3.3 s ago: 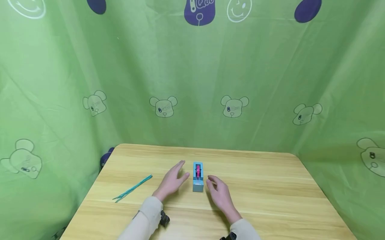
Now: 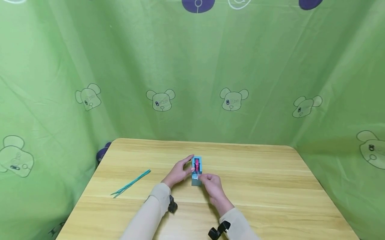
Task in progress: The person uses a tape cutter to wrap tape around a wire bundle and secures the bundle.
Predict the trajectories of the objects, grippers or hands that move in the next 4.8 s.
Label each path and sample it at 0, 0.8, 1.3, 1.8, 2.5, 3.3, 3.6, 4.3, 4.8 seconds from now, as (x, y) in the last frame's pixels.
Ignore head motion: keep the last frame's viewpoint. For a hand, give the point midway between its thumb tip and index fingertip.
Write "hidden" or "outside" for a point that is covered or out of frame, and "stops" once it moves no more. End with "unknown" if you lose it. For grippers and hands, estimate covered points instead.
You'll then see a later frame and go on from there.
strip of clear tape: (197, 174) (197, 178) (197, 181) (197, 184) (197, 187) (198, 190) stops
right hand: (207, 176) (207, 182) (207, 186) (207, 191) (207, 198) (207, 203) stops

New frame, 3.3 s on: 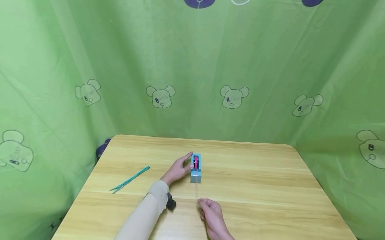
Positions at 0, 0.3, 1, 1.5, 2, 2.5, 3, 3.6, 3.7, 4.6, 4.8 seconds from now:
left hand: (203, 158) (202, 157) (198, 159) (192, 160) (185, 161) (175, 163) (165, 164) (156, 165) (154, 166) (140, 169) (140, 171)

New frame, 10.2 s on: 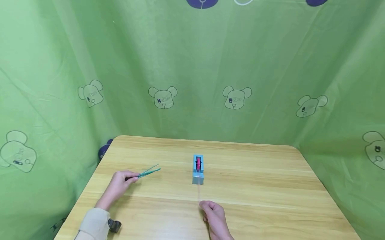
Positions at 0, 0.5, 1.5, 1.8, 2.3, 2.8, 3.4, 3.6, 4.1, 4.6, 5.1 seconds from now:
bundle of teal wire ties: (137, 177) (139, 178) (151, 184) (156, 186) (162, 187) (168, 189) (174, 191) (176, 191) (182, 192) (186, 194) (190, 195)
left hand: (150, 176) (152, 177) (163, 183) (168, 185) (174, 187) (179, 188) (185, 190) (187, 190) (193, 191) (196, 193) (200, 195)

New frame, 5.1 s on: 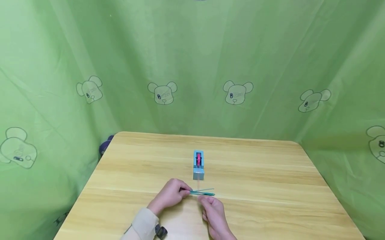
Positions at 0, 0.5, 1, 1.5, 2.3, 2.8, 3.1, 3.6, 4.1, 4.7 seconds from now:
bundle of teal wire ties: (190, 191) (193, 193) (196, 194) (197, 194) stops
left hand: (201, 191) (204, 192) (205, 193) (207, 193) stops
right hand: (207, 199) (208, 198) (207, 197) (207, 196) (208, 195) (207, 196) (208, 196) (207, 199) (210, 195) (214, 190)

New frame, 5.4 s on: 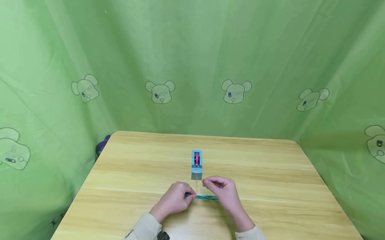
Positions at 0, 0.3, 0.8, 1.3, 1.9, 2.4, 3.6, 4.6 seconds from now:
right hand: (213, 180) (212, 177) (210, 182) (209, 190) (207, 195) stops

